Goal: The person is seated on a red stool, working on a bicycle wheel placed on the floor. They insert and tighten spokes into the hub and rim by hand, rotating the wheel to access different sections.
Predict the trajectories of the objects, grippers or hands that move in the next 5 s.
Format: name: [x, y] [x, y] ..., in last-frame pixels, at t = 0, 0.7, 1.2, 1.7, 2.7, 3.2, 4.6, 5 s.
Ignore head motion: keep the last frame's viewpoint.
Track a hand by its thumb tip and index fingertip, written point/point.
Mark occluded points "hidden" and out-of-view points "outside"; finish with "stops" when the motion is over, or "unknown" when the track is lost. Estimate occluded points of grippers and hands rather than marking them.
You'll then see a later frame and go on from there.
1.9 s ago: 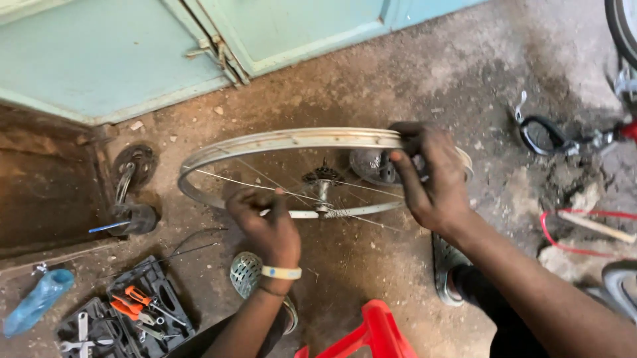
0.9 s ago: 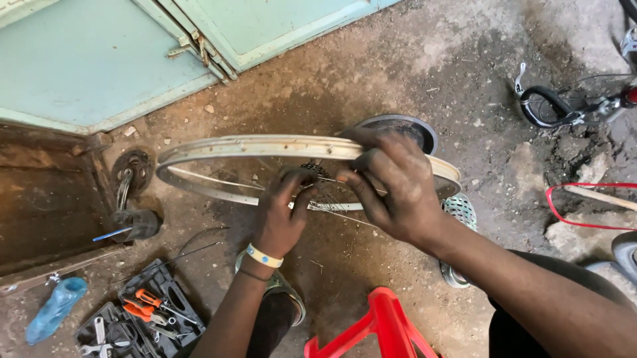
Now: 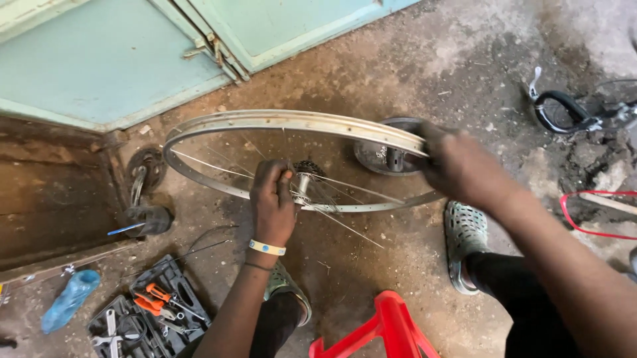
silver bicycle wheel with hub and loose spokes: [309, 164] [329, 165] [340, 165] [333, 176] [325, 178] [327, 179] [299, 164] [302, 164]
left hand: [284, 174]/[290, 177] [298, 185]/[306, 193] [302, 178]/[311, 194] [300, 203]/[309, 208] [288, 208]/[297, 216] [286, 208]/[297, 215] [272, 184]/[272, 186] [278, 201]/[283, 197]
right hand: [412, 159]/[406, 141] [385, 167]/[409, 129] [344, 222]/[343, 216] [322, 213]/[317, 214] [317, 222]/[312, 220] [337, 224]/[316, 223] [335, 150]/[350, 147] [336, 160]/[351, 157]

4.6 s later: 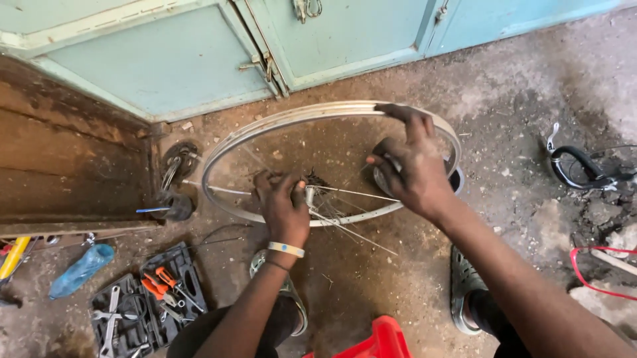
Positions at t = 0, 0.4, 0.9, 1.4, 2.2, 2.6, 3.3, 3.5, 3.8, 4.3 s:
silver bicycle wheel with hub and loose spokes: [330, 165] [334, 165] [329, 160] [310, 177] [307, 169] [358, 172] [359, 172] [361, 174] [361, 171] [355, 160]
left hand: [301, 181]/[301, 184] [304, 197]/[309, 194] [332, 180]/[348, 174] [347, 197]/[360, 195] [326, 181]/[331, 194] [356, 192]/[364, 201] [358, 175]/[367, 179] [360, 173]/[366, 174] [358, 173]/[369, 178] [350, 179]/[361, 185]
right hand: [366, 155]/[378, 155] [366, 162]/[378, 162] [375, 167]/[382, 168] [365, 171]/[375, 174] [407, 164]/[413, 170] [412, 140]/[424, 141] [423, 145]/[430, 146] [424, 145]/[432, 147] [431, 144]/[438, 145] [423, 149]/[443, 133]

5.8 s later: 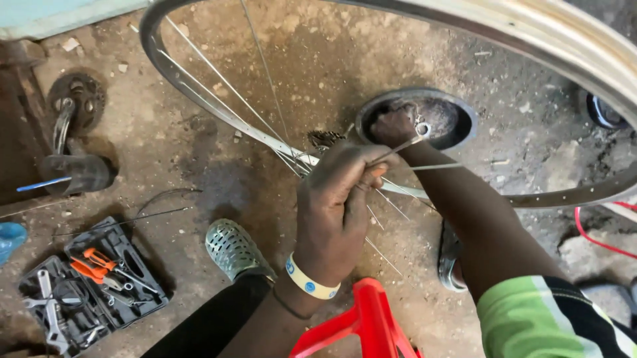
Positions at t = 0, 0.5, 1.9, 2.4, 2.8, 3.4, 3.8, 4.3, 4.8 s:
silver bicycle wheel with hub and loose spokes: [388, 99] [380, 94] [388, 189] [372, 203] [388, 229] [386, 266] [389, 274] [376, 294] [357, 295]
small metal spoke nipple: hidden hidden [536, 145] [495, 204] [476, 179] [540, 200] [591, 239] outside [585, 240]
left hand: [360, 175]/[394, 160] [376, 163]/[402, 158] [390, 190]/[417, 207] [397, 211]/[429, 219] [387, 216]/[412, 232] [414, 244]/[447, 252] [378, 260]/[420, 241] [461, 309]/[488, 283] [422, 248]/[462, 264]
right hand: [378, 131]/[384, 135] [386, 113]/[392, 104] [538, 140]/[562, 114] [518, 219]/[510, 204] [490, 208]/[470, 169] [553, 210]/[565, 205] [529, 269]/[516, 260] outside [608, 255]/[604, 242]

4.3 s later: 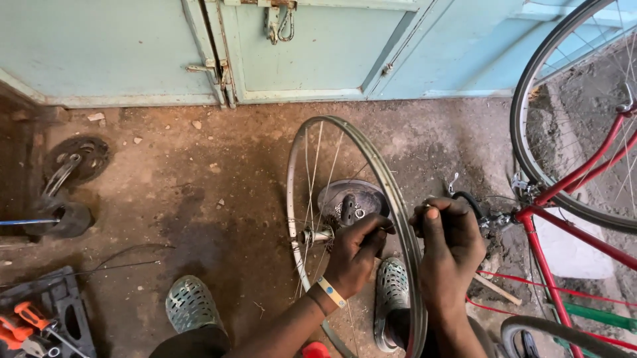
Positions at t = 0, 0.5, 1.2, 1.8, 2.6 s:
silver bicycle wheel with hub and loose spokes: [356, 237] [351, 232] [349, 233] [342, 233] [332, 233]
small metal spoke nipple: [427, 206] [408, 190] hidden hidden hidden
left hand: [387, 229]/[395, 229] [373, 220]/[387, 223] [377, 238]/[387, 242] [374, 225]/[385, 225] [368, 223]/[379, 215]
right hand: [430, 211]/[429, 208] [412, 192]/[411, 189] [405, 219]/[404, 214] [385, 217]/[382, 210] [380, 214]/[375, 210]

